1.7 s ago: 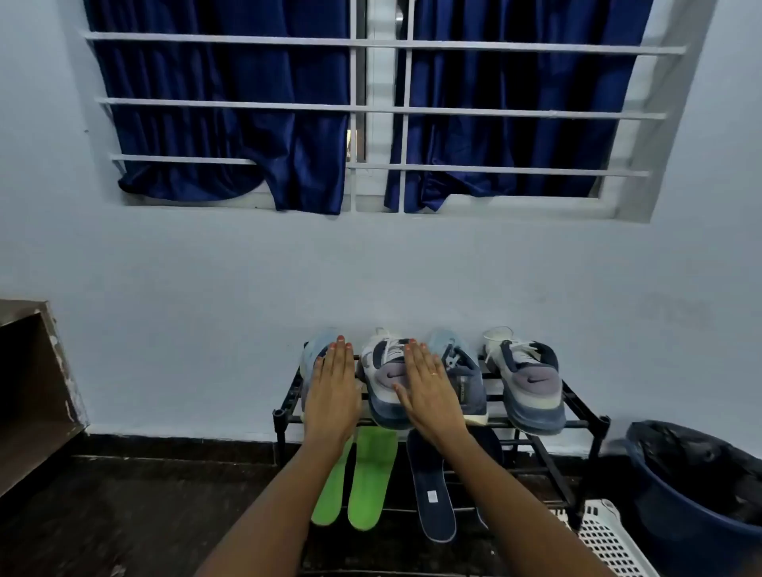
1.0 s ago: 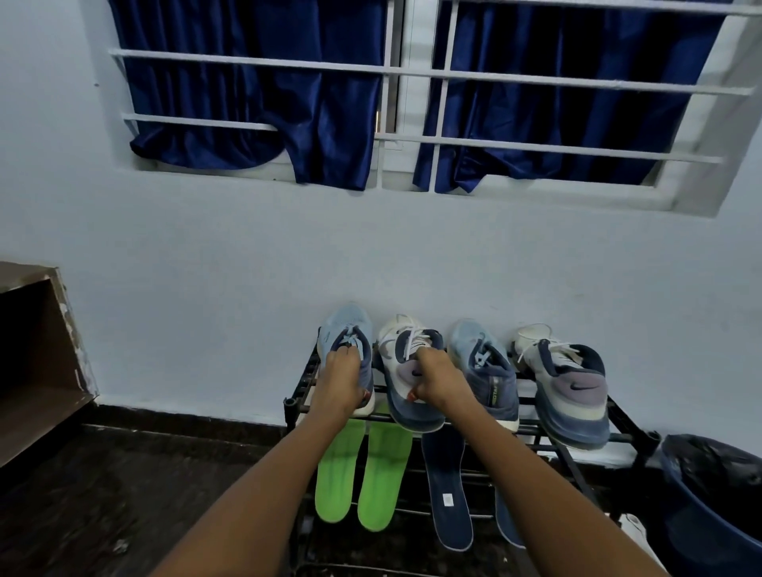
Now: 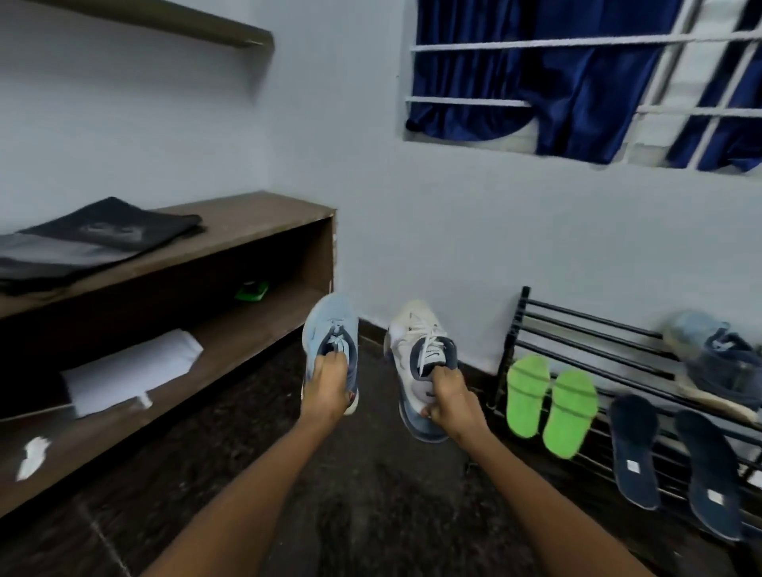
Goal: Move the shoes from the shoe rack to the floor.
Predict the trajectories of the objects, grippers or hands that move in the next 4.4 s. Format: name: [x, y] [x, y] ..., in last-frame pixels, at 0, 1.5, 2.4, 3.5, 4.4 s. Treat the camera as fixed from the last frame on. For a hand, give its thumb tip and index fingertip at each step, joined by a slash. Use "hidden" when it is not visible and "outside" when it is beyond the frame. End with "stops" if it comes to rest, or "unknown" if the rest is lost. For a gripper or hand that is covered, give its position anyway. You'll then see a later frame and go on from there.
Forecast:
light blue sneaker: [330, 345] [246, 521] hidden hidden [278, 503]
white Nike sneaker: [420, 363] [309, 503] [337, 481] stops
light blue sneaker: [717, 359] [717, 359] [717, 359] [726, 353] [503, 288]
white Nike sneaker: outside outside outside outside [599, 317]
left hand: [351, 387]/[341, 363] [272, 571]/[263, 544] [569, 424]/[565, 391] [745, 395]/[735, 367] [520, 333]/[513, 306]
right hand: [427, 396]/[435, 385] outside/[317, 551] [617, 439]/[611, 411] outside [604, 354]/[615, 332]

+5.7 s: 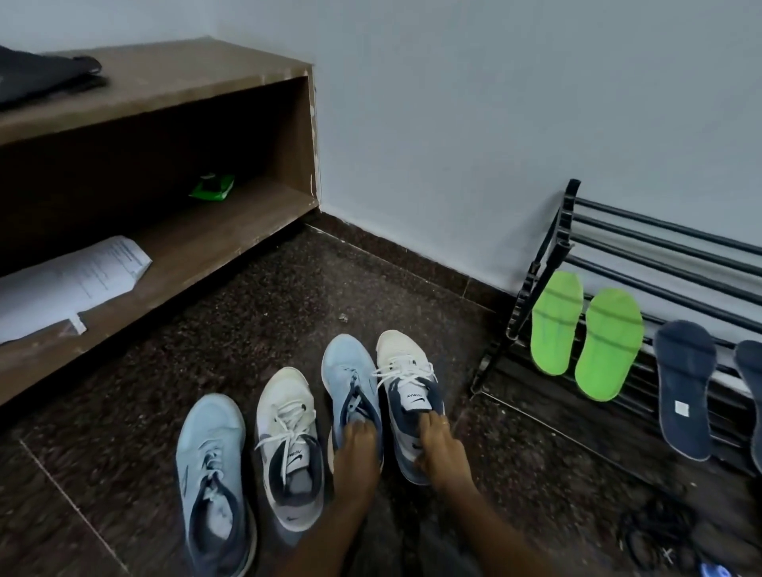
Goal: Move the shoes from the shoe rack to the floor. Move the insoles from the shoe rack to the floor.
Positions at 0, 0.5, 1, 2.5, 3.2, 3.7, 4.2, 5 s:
light blue sneaker: [351, 393] [349, 412] stops
white Nike sneaker: [411, 399] [407, 422] [406, 421] [413, 413] stops
green insole: [556, 321] [556, 321] [556, 321] [556, 321] [570, 328] [576, 382] [515, 489] [493, 498]
green insole: [608, 344] [608, 344] [608, 344] [608, 344] [613, 346] [632, 395] [590, 514] [556, 538]
left hand: [373, 439]/[373, 419] [363, 460]/[359, 433] [382, 500]/[370, 471] [555, 365]/[540, 345] [543, 364]/[536, 358] [537, 437]/[525, 420] [475, 552]/[463, 536] [459, 562]/[447, 564]
right hand: [422, 441]/[420, 416] [421, 467]/[417, 444] [418, 473]/[411, 451] [627, 381]/[637, 378] [608, 380]/[618, 372] [630, 450]/[644, 434] outside/[606, 566] outside

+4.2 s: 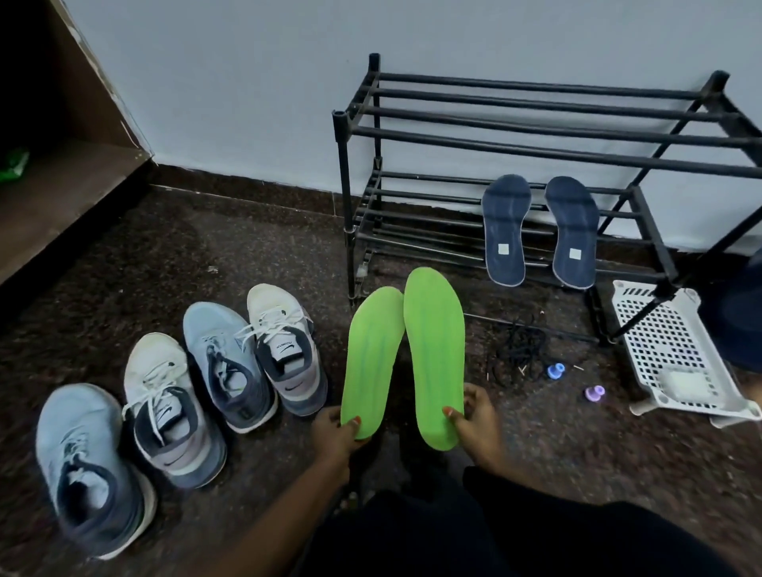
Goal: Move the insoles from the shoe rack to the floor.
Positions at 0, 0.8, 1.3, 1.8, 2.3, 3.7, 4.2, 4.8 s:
green insole: [371, 360] [376, 381] [404, 382] stops
green insole: [436, 357] [434, 391] [441, 390] stops
navy insole: [505, 230] [505, 230] [505, 230] [505, 230] [507, 232] [515, 313] [494, 403] [482, 410]
navy insole: [574, 232] [574, 232] [574, 232] [574, 232] [575, 237] [585, 314] [554, 421] [533, 441]
left hand: [353, 424]/[346, 416] [361, 440]/[354, 446] [416, 296]/[424, 298] [496, 272]/[477, 280] [500, 278]/[499, 271] [502, 351]/[506, 325] [480, 437]/[484, 413] [475, 459]/[473, 444]
right hand: [447, 413]/[456, 392] [433, 432]/[445, 433] [532, 316]/[527, 321] [579, 269]/[585, 288] [574, 277]/[573, 276] [586, 356]/[592, 348] [557, 465]/[559, 455] [539, 490]/[537, 486]

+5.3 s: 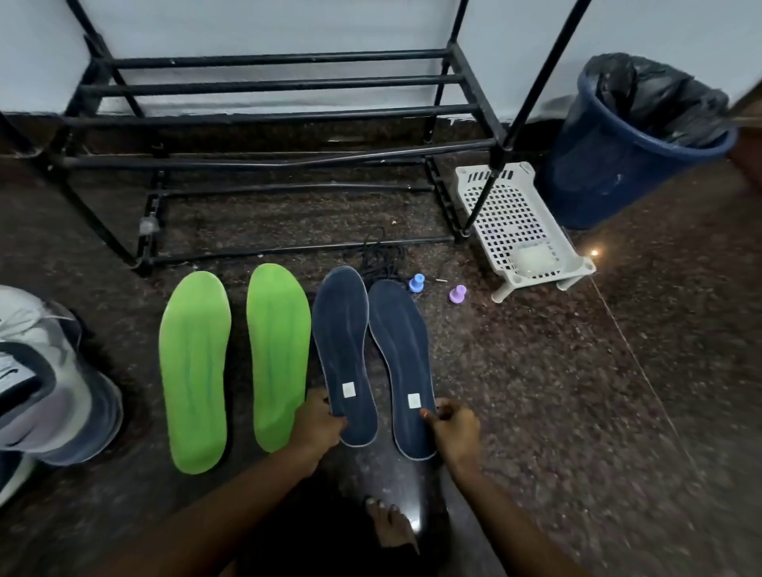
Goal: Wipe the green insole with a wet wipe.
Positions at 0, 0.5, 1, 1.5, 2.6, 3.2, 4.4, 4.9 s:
white wet wipe: [533, 258] [533, 258] [533, 258] [522, 258] [525, 255] [534, 255] [557, 237] [466, 239]
left hand: [345, 422]/[339, 404] [341, 403]/[337, 386] [338, 364]/[335, 339] [339, 351]/[342, 331] [459, 271]/[464, 252] [449, 288]/[457, 271] [442, 257]/[451, 243] [430, 240]/[427, 235]
right hand: [424, 411]/[429, 412] [524, 291]/[520, 296] [534, 257]/[530, 262] [538, 253]/[540, 253] [545, 251]/[542, 248] [554, 252]/[549, 258] [582, 222]/[571, 218] [485, 224]/[459, 217]

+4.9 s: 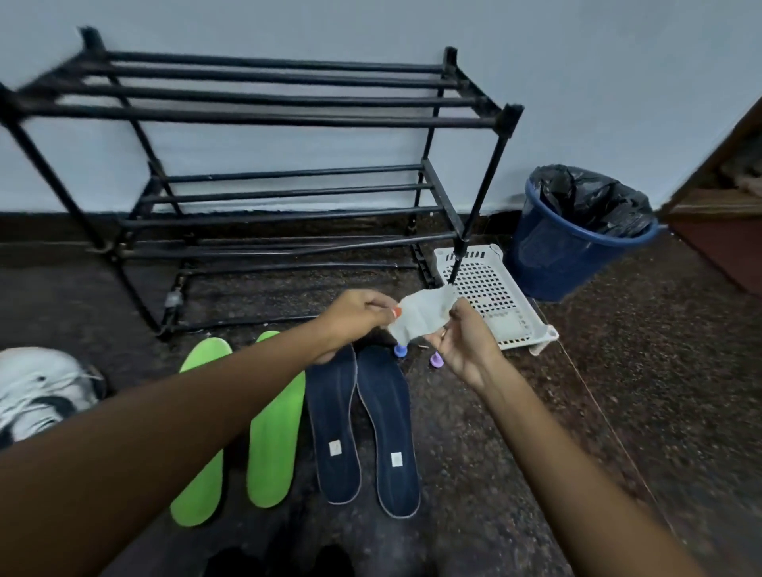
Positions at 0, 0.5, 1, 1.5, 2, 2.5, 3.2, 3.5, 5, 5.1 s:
green insole: [200, 434] [200, 434] [200, 434] [200, 434] [216, 426] [194, 409] [249, 412] [251, 426] [220, 397] [223, 404]
white wet wipe: [423, 313] [293, 321] [211, 352] [222, 407] [236, 424] [234, 374] [234, 365] [219, 364] [54, 191] [64, 217]
left hand: [397, 313]/[397, 309] [287, 307]/[292, 312] [208, 336]/[217, 325] [185, 412]/[182, 421] [200, 415]/[184, 420] [168, 393]/[179, 385] [164, 344]/[250, 337] [169, 356]/[253, 342] outside/[188, 183] outside/[190, 206]
right hand: [441, 300]/[420, 295] [314, 312]/[305, 313] [218, 344]/[213, 329] [220, 404]/[223, 403] [235, 420]/[233, 416] [232, 364]/[230, 359] [242, 358]/[220, 351] [228, 370]/[211, 355] [59, 191]/[51, 176] [69, 214]/[62, 200]

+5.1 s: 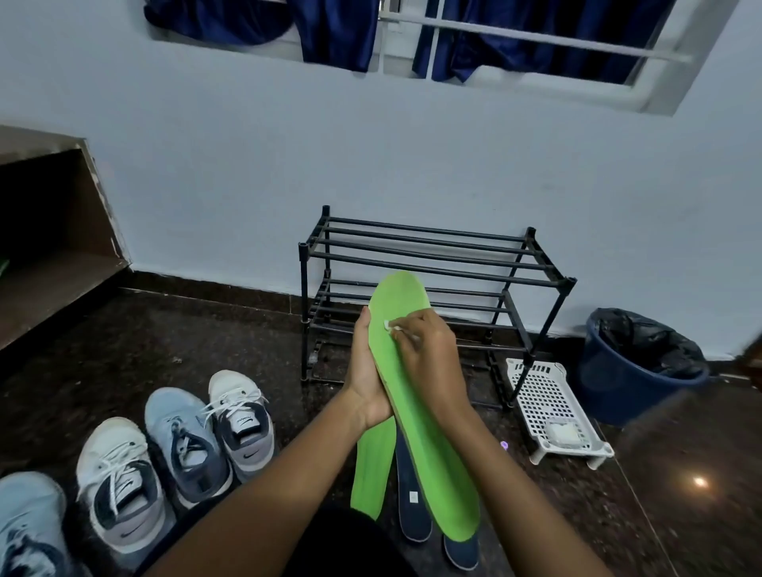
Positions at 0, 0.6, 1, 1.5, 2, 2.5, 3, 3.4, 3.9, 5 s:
green insole: [417, 407] [410, 411] [408, 408] [406, 404] [409, 406] [408, 403] [407, 401] [408, 402] [408, 402] [401, 395]
white wet wipe: [391, 326] [390, 339] [390, 334] [391, 338] [402, 322] [407, 332] [416, 344] [418, 349] [411, 345] [390, 376]
left hand: [373, 311]/[425, 327] [371, 328]/[414, 339] [370, 327]/[414, 338] [369, 326]/[413, 334] [377, 326]/[422, 335] [374, 323]/[419, 335] [373, 323]/[420, 337] [374, 323]/[421, 338] [374, 324]/[420, 338] [367, 317]/[420, 333]
right hand: [396, 326]/[390, 320] [393, 343]/[387, 338] [393, 336]/[388, 332] [394, 339]/[390, 335] [405, 325]/[402, 320] [411, 337]/[408, 330] [421, 352]/[418, 344] [420, 354]/[419, 349] [417, 349]/[414, 344] [393, 381]/[389, 376]

